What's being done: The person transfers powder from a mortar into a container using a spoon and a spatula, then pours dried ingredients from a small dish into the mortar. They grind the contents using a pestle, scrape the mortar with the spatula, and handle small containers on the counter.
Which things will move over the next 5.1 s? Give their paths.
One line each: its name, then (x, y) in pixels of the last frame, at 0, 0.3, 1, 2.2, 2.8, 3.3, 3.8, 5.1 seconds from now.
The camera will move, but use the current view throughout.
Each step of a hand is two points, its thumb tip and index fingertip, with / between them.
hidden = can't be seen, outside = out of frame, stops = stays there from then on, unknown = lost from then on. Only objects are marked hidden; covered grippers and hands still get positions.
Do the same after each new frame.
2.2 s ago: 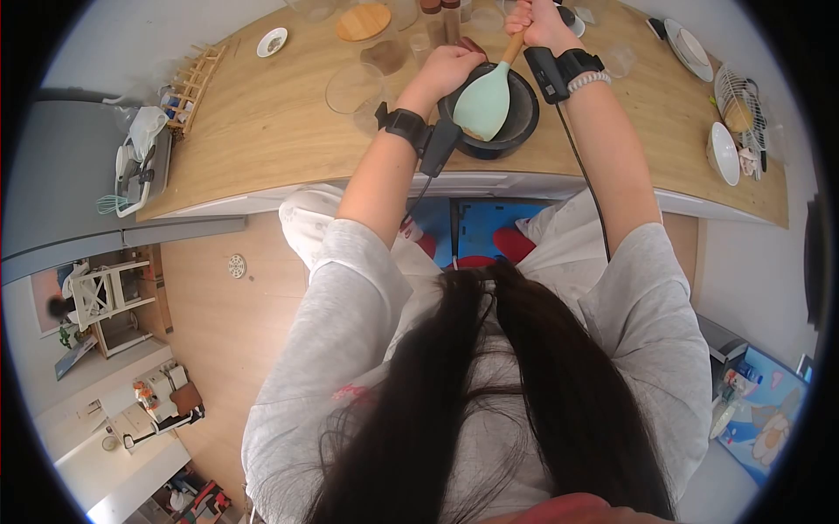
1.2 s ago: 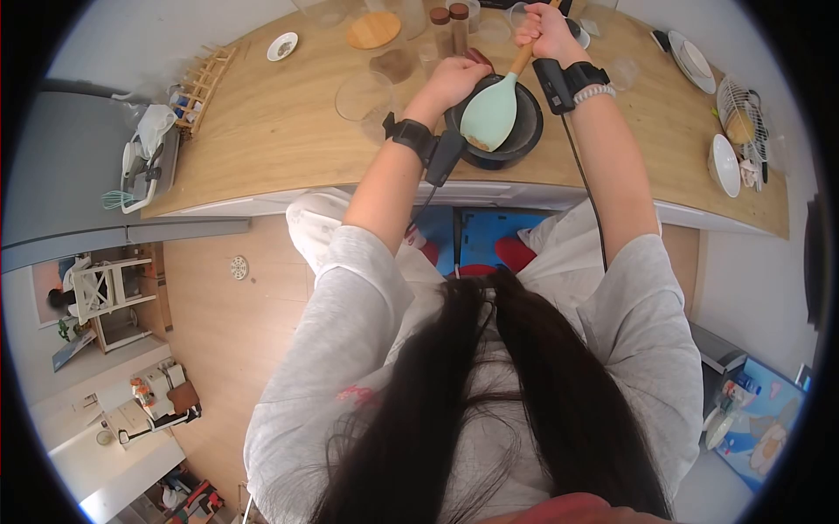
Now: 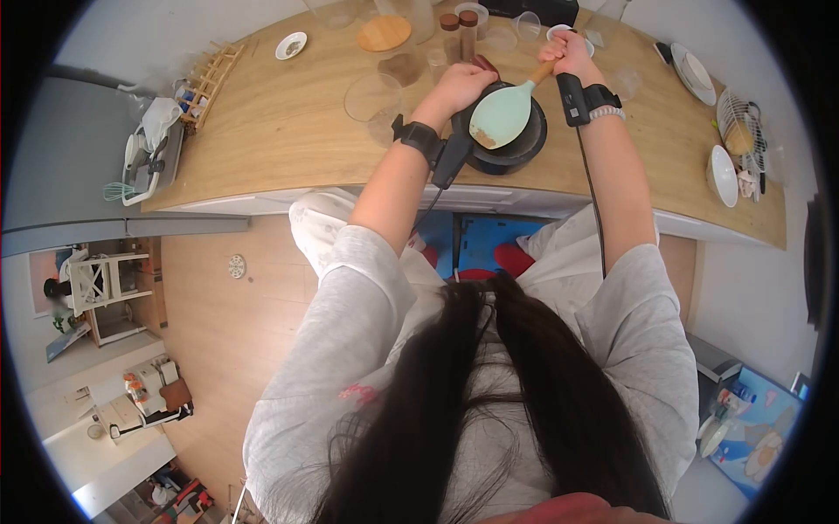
mint green spatula with wooden handle: (527, 88) (540, 91) (572, 109) (580, 134) (578, 134) (578, 135) (576, 132) (600, 147)
left hand: (493, 75)/(491, 87) (494, 76)/(490, 87) (493, 75)/(490, 83) (492, 74)/(491, 83) (492, 74)/(496, 82) (488, 69)/(488, 80) (548, 27)/(536, 34) (627, 96)/(629, 85)
right hand: (552, 32)/(567, 44) (571, 43)/(584, 57) (629, 91)/(632, 106) (649, 164)/(643, 173) (643, 162)/(626, 157) (644, 162)/(626, 157) (646, 159)/(628, 156) (647, 155)/(626, 155)

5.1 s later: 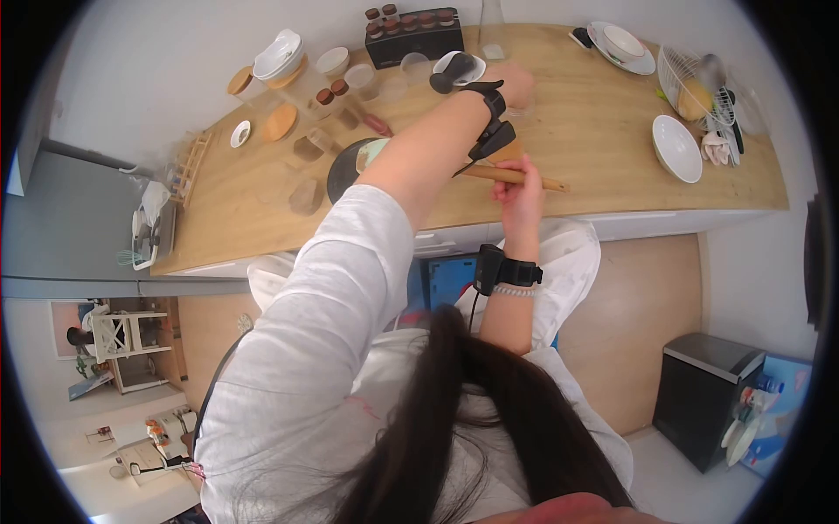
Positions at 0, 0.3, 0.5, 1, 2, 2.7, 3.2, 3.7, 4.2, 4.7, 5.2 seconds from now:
mint green spatula with wooden handle: (465, 169) (426, 175) (408, 181) (378, 199) (295, 241) (226, 296) (204, 315) (194, 322) (287, 225) (444, 169) (464, 140)
small clear plastic cup: hidden (451, 55) (349, 94) (305, 220) (309, 208) (310, 208) (313, 209) (305, 212) (317, 211) stops
left hand: (520, 101)/(524, 88) (454, 44)/(430, 32) (334, 85)/(337, 90) (284, 219)/(298, 224) (291, 202)/(288, 212) (295, 205)/(286, 212) (291, 208)/(285, 209) (286, 215)/(275, 212) (291, 217)/(293, 222) (293, 215)/(298, 222) (274, 223)/(284, 226)
right hand: (528, 158)/(502, 167) (529, 161)/(500, 167) (526, 163)/(500, 167) (524, 169)/(498, 171) (471, 173)/(441, 181) (418, 208)/(402, 210) (420, 224)/(401, 221) (421, 233)/(404, 226) (545, 192)/(516, 174) (547, 179)/(551, 166) (512, 171)/(515, 136)

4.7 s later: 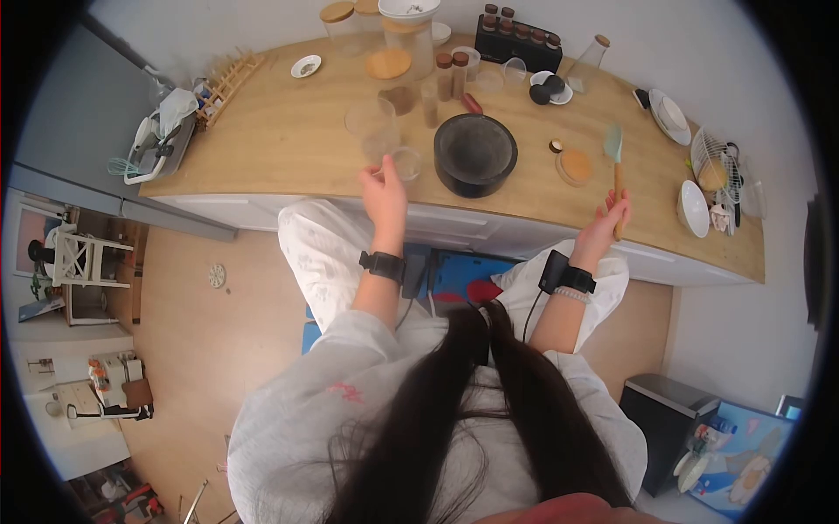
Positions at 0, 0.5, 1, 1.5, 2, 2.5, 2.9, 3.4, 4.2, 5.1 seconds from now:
mint green spatula with wooden handle: (617, 170) (606, 157) (595, 156) stops
clear round plastic lid: (489, 81) (489, 81) (489, 81) (489, 81) (489, 81) (495, 81) (502, 80) (513, 79) (399, 159) (397, 163)
left hand: (388, 158)/(379, 168) (357, 160)/(359, 168) (262, 159)/(256, 174) (274, 149)/(262, 160) stops
right hand: (626, 202)/(623, 193) (584, 188)/(599, 161) (593, 189)/(593, 162) (602, 183)/(612, 174) (514, 96)/(514, 82) (479, 88)/(476, 62) (485, 87)/(479, 64) (484, 83)/(492, 53) (378, 170)/(396, 147) (379, 177)/(393, 154)

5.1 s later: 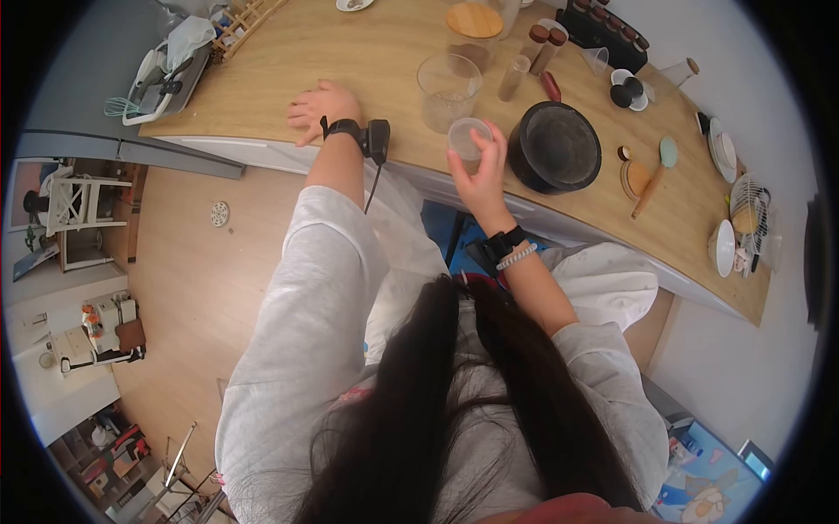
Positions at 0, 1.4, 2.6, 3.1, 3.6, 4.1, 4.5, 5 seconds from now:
small clear plastic cup: (468, 144) (519, 192) (543, 258) (550, 291) (551, 223) (569, 237) (672, 228) (684, 225)
clear round plastic lid: (468, 136) (561, 211) (562, 262) (563, 298) (569, 222) (578, 238) (680, 232) (688, 224)
left hand: (317, 88)/(302, 105) (454, 183)/(504, 160) (519, 201)/(534, 238) (519, 223)/(540, 255) (517, 191)/(543, 201) (565, 260)/(566, 209) (525, 202)/(526, 195) (499, 166)/(490, 119)
right hand: (452, 154)/(476, 132) (508, 229)/(554, 195) (562, 296)/(560, 272) (564, 339)/(558, 322) (563, 221)/(572, 192) (593, 204)/(576, 201) (666, 212)/(675, 202) (672, 209)/(692, 200)

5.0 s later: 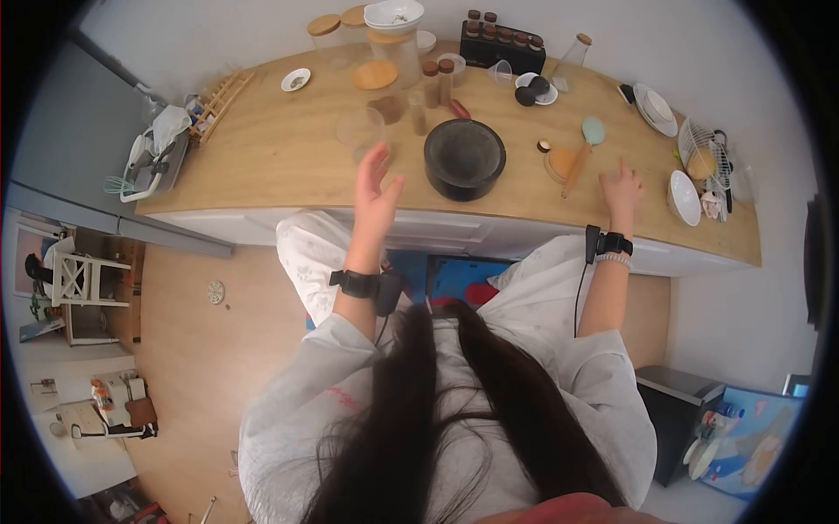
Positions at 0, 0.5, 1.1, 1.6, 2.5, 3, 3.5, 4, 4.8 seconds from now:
slim glass spice jar: (418, 115) (418, 115) (412, 120) (439, 178) (458, 203) (458, 213) (461, 222) (462, 222) (461, 231)
small brown jar cap: (543, 145) (538, 135) (532, 122) (450, 160) (480, 195) (487, 202) (487, 209) (484, 211) (481, 221)
left hand: (400, 180)/(383, 146) (430, 111)/(405, 79) (424, 119)/(412, 106) (461, 186)/(444, 155) (463, 215)/(463, 188) (476, 227)/(473, 197) (475, 228)/(483, 213) (479, 236)/(483, 225) (482, 244)/(488, 230)
right hand: (605, 176)/(622, 160) (542, 144)/(542, 125) (531, 115)/(531, 114) (462, 167)/(464, 156) (491, 206)/(481, 190) (497, 217)/(484, 201) (494, 220)/(485, 202) (483, 225)/(478, 202) (488, 235)/(476, 215)

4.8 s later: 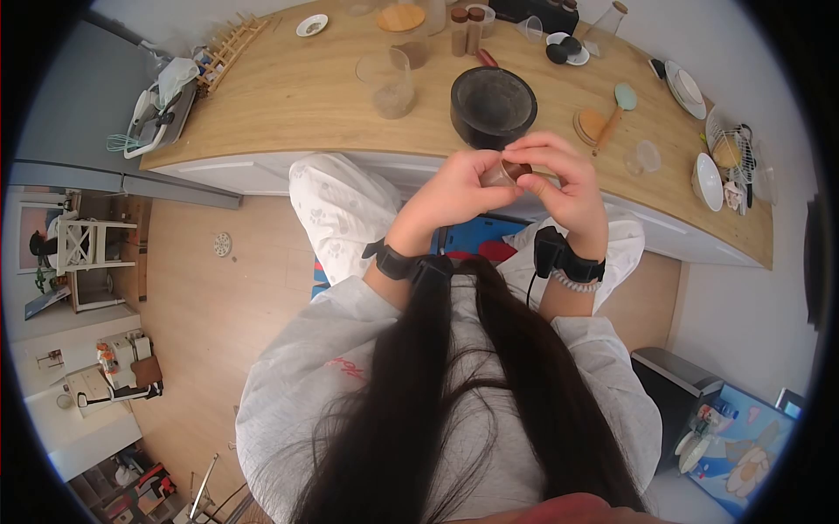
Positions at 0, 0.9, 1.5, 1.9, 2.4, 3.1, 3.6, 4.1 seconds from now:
slim glass spice jar: (494, 176) (498, 176) (495, 174) (499, 179) (476, 161) (453, 44) stops
small brown jar cap: (516, 168) (518, 166) (516, 161) (501, 157) (484, 152) (452, 17) hidden hidden
left hand: (516, 192)/(522, 178) (518, 189)/(523, 172) (513, 189)/(518, 174) (515, 193)/(522, 171) (488, 164)/(481, 142) (471, 30)/(456, 21) (459, 28)/(449, 21) (455, 22)/(449, 7)
right hand: (524, 182)/(514, 158) (514, 171)/(511, 137) (507, 159)/(510, 146) (503, 158)/(504, 155) (498, 141)/(498, 139) (550, 136)/(548, 141) (579, 137)/(575, 141) (584, 138)/(581, 143)

